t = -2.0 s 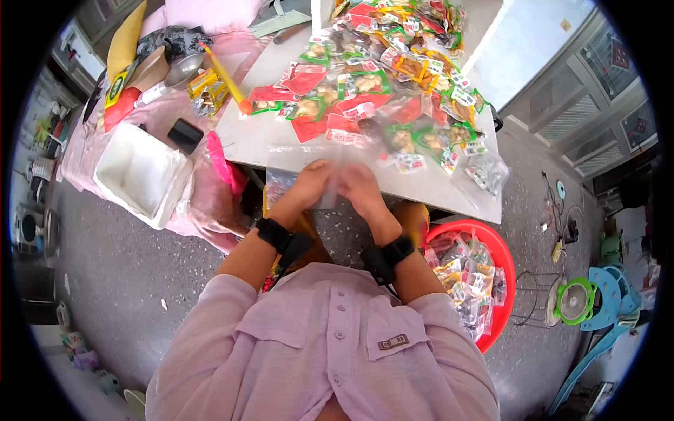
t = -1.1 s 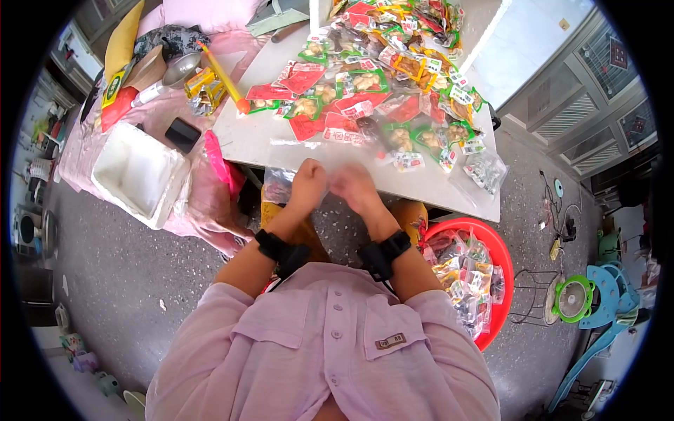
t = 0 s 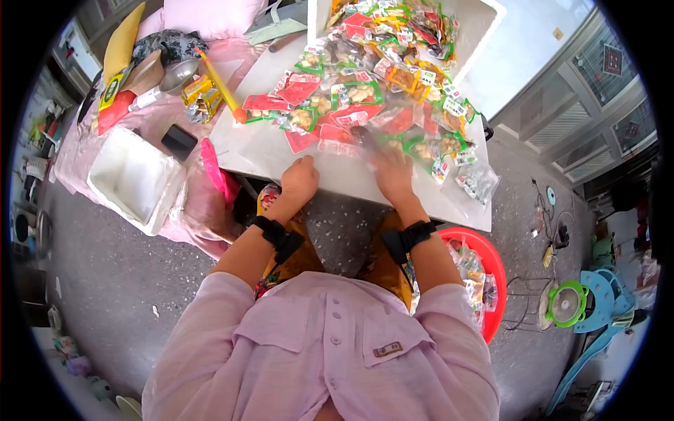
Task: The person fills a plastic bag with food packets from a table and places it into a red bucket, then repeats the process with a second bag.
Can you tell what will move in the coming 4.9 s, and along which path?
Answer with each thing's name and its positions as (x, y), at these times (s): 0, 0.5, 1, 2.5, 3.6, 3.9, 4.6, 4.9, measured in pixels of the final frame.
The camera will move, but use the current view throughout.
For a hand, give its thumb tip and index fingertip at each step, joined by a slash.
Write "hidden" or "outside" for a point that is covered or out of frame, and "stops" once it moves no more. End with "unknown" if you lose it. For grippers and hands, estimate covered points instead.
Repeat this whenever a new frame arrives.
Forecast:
clear plastic zip bag: (282, 151) (287, 150) (286, 152) (290, 156) (314, 165) (319, 167) (340, 180) (338, 180)
red snack packet: (342, 141) (342, 141) (342, 141) (351, 171) (347, 169) (339, 166) (345, 159) (345, 159)
red snack packet: (354, 116) (354, 116) (354, 116) (354, 116) (354, 116) (354, 116) (360, 113) (363, 98)
clear packet of dark meat: (364, 139) (425, 138) (437, 157) (439, 164) stops
left hand: (312, 168)/(309, 166) (320, 170)/(316, 170) (317, 174)/(314, 171) (319, 174)/(317, 171) (349, 182)/(350, 179) (354, 188)/(356, 185) (352, 128)/(354, 120) (347, 109)/(347, 109)
right hand: (379, 166)/(376, 157) (447, 155)/(445, 157) (419, 188)/(423, 177) (369, 177)/(379, 168) (364, 169)/(358, 169) (360, 175)/(355, 178) (373, 175)/(374, 172) (375, 175)/(376, 172)

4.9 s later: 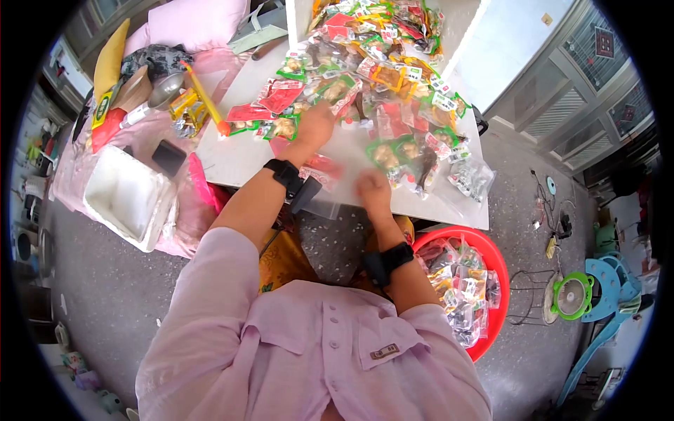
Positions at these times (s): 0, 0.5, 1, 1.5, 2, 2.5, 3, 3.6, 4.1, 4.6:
clear plastic zip bag: (324, 187) (304, 183) (304, 183) (304, 183) (303, 180) (302, 183) (297, 182) (317, 188) (315, 179) (308, 189)
red snack packet: (321, 171) (321, 171) (321, 171) (321, 171) (306, 175) (298, 181) (296, 173) (319, 179) (316, 162) (315, 166)
red snack packet: (343, 101) (357, 188) (364, 182) (394, 186) (369, 206) (333, 196) (295, 186) (317, 192) (314, 179) (300, 182)
red snack packet: (282, 145) (282, 145) (282, 145) (282, 145) (282, 145) (282, 145) (282, 145) (287, 143) (297, 121) (326, 161)
left hand: (328, 114)/(328, 113) (345, 192)/(347, 187) (342, 188)/(347, 185) (351, 212)/(343, 201) (331, 194)/(327, 195) (336, 199)/(334, 196) (330, 201)/(328, 198) (322, 139)/(319, 133) (312, 108)/(311, 102) (304, 126)/(304, 126)
right hand: (362, 180)/(362, 177) (354, 201)/(364, 175) (367, 223)/(365, 200) (406, 201)/(406, 191) (384, 210)/(380, 202) (338, 186)/(329, 181) (338, 186)/(334, 190) (342, 179)/(343, 173) (348, 172)/(342, 169) (384, 163)/(385, 156)

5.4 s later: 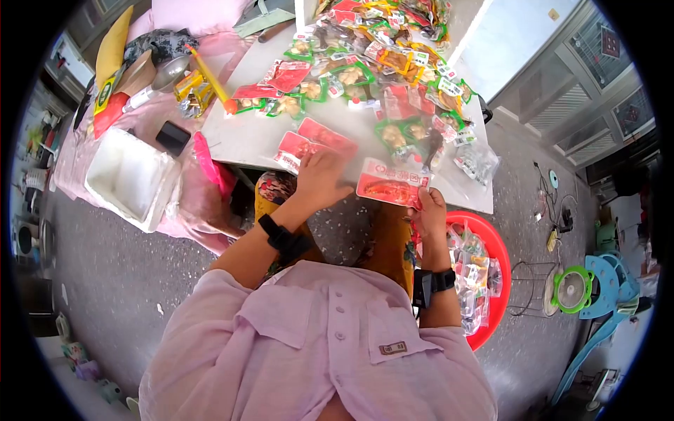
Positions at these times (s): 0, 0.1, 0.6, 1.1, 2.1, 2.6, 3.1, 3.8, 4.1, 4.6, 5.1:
clear plastic zip bag: (314, 151) (312, 149) (311, 152) (308, 155) (323, 154) (339, 175) (376, 229) (468, 258) (487, 283) (482, 333) (442, 331)
red snack packet: (393, 184) (385, 185) (368, 179) (314, 153) hidden hidden hidden hidden hidden hidden hidden
left hand: (345, 185)/(345, 156) (339, 183)/(339, 160) (337, 169)/(339, 166) (346, 180)/(346, 174) (312, 159)/(315, 152) (309, 139)/(314, 137) (329, 197)/(336, 196) (288, 197)/(290, 192) stops
right hand: (423, 188)/(418, 193) (416, 187)/(411, 190) (398, 182)/(395, 183) (351, 173)/(349, 175) (362, 168)/(364, 153) (373, 181)/(375, 175) (394, 236)/(397, 233) (486, 271)/(487, 271) (497, 298)/(498, 299) (491, 345)/(489, 348) (426, 336)/(424, 342)

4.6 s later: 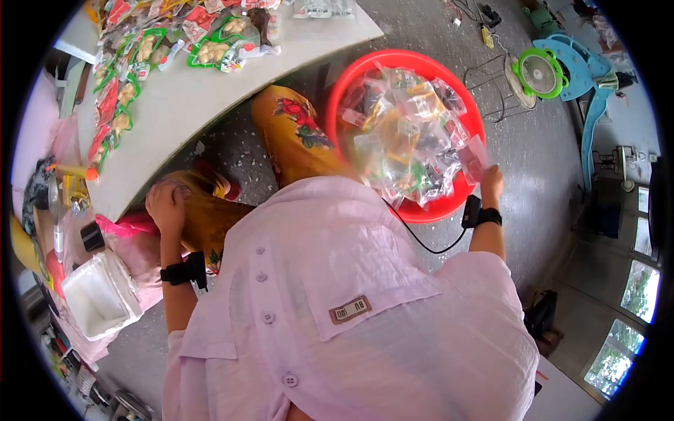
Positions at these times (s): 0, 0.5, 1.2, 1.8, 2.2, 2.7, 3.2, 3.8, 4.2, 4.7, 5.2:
clear plastic zip bag: (472, 160) (431, 180) (342, 97) (333, 90) stops
clear packet of dark meat: (260, 23) (260, 23) (260, 23) (260, 23) (260, 23) (260, 23) (260, 23) (254, 20) (274, 4) (223, 93) (218, 94)
clear plastic zip bag: hidden hidden hidden (101, 292) (95, 192) (123, 153) (133, 143) (130, 143) (128, 142) (122, 144) (133, 139)
left hand: (176, 191)/(174, 186) (174, 193)/(172, 189) (108, 290)/(99, 294) (102, 290)/(106, 292) (124, 183)/(124, 181) (173, 130)/(175, 133) (167, 130)/(166, 133) (180, 127)/(176, 129) (182, 126)/(181, 124) (179, 115)/(177, 118) (179, 118)/(181, 120)
right hand: (490, 167)/(490, 171) (419, 194)/(424, 200) (367, 99)/(367, 97) (256, 115)/(254, 107) (193, 126)/(192, 121) (166, 119)/(167, 120) (176, 118)/(179, 122) (254, 53)/(250, 35) (302, 12)/(297, 7) (259, 68)/(250, 67) (260, 61)/(253, 60)

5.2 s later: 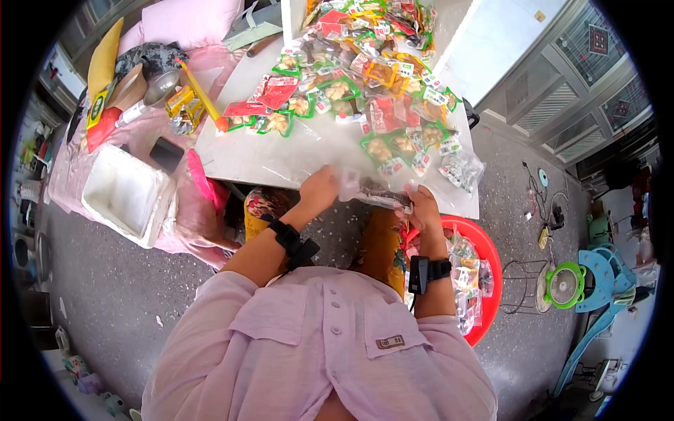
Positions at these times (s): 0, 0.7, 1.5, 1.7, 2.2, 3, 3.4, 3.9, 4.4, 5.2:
clear packet of dark meat: (375, 192) (353, 173) (303, 154) (303, 154) (303, 154) (303, 154) (303, 154) (303, 154) (308, 160) (302, 157)
clear plastic zip bag: (299, 158) (308, 160) (309, 164) (310, 172) (310, 172) (310, 172) (310, 172) (310, 172) (307, 171) (302, 173)
clear packet of dark meat: (345, 108) (345, 108) (345, 108) (345, 108) (351, 108) (373, 163) (373, 214) (372, 227) (380, 196) (311, 179)
left hand: (335, 176)/(332, 177) (338, 180)/(338, 177) (338, 178)/(336, 174) (345, 153)/(340, 146) (352, 120)/(350, 116) (364, 207)/(363, 197) (354, 214)/(363, 204) (356, 220)/(355, 217) (336, 190)/(331, 186) (334, 190)/(332, 189)
right hand: (410, 192)/(405, 186) (383, 177)/(380, 173) (359, 165)/(358, 162) (370, 172)/(369, 165) (369, 173)/(368, 166) (391, 181)/(387, 176) (399, 215)/(391, 209) (391, 239)/(387, 226) (411, 210)/(404, 207) (341, 179)/(337, 185)

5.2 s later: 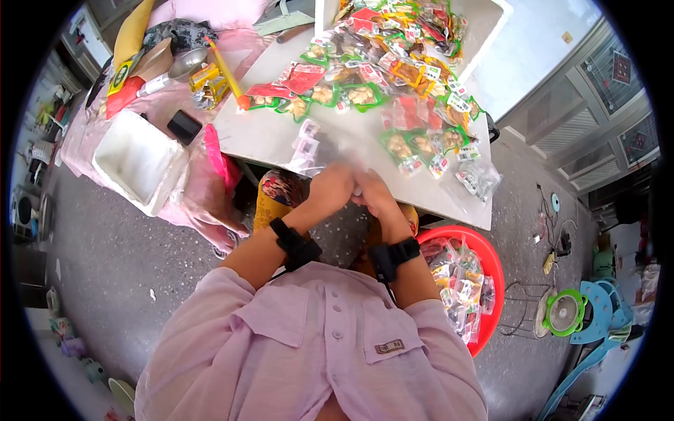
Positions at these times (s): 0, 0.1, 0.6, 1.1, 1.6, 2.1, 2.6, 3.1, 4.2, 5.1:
clear packet of dark meat: (321, 141) (321, 140) (315, 137) (335, 155) (335, 155) (335, 155) (335, 155) (335, 155) (316, 136) (313, 136)
clear plastic zip bag: (319, 154) (317, 152) (308, 146) (326, 147) (326, 147) (326, 147) (326, 147) (326, 147) (311, 147) (304, 147)
clear packet of dark meat: (326, 166) (319, 164) (298, 154) (319, 173) (319, 173) (319, 173) (319, 173) (319, 173) (297, 151) (290, 153)
clear packet of dark meat: (357, 75) (357, 75) (357, 75) (357, 75) (361, 72) (366, 77) (383, 122) (373, 191) (379, 183) (342, 167)
green snack packet: (359, 97) (359, 97) (359, 97) (359, 97) (384, 109) stops
left hand: (349, 178)/(347, 177) (347, 179)/(344, 178) (342, 179)/(339, 175) (340, 94)/(343, 80) (360, 95)/(360, 79) (351, 85)/(349, 81) (353, 112)/(368, 100) (343, 187)/(358, 175) (340, 170)/(338, 169) (336, 181)/(336, 173)
right hand: (358, 169)/(353, 175) (356, 173)/(357, 179) (347, 168)/(344, 170) (374, 168)/(374, 162) (374, 169)/(374, 164) (374, 168)/(375, 163) (403, 162)/(391, 158) (407, 198)/(415, 181) (402, 198)/(395, 192) (365, 170)/(362, 174)

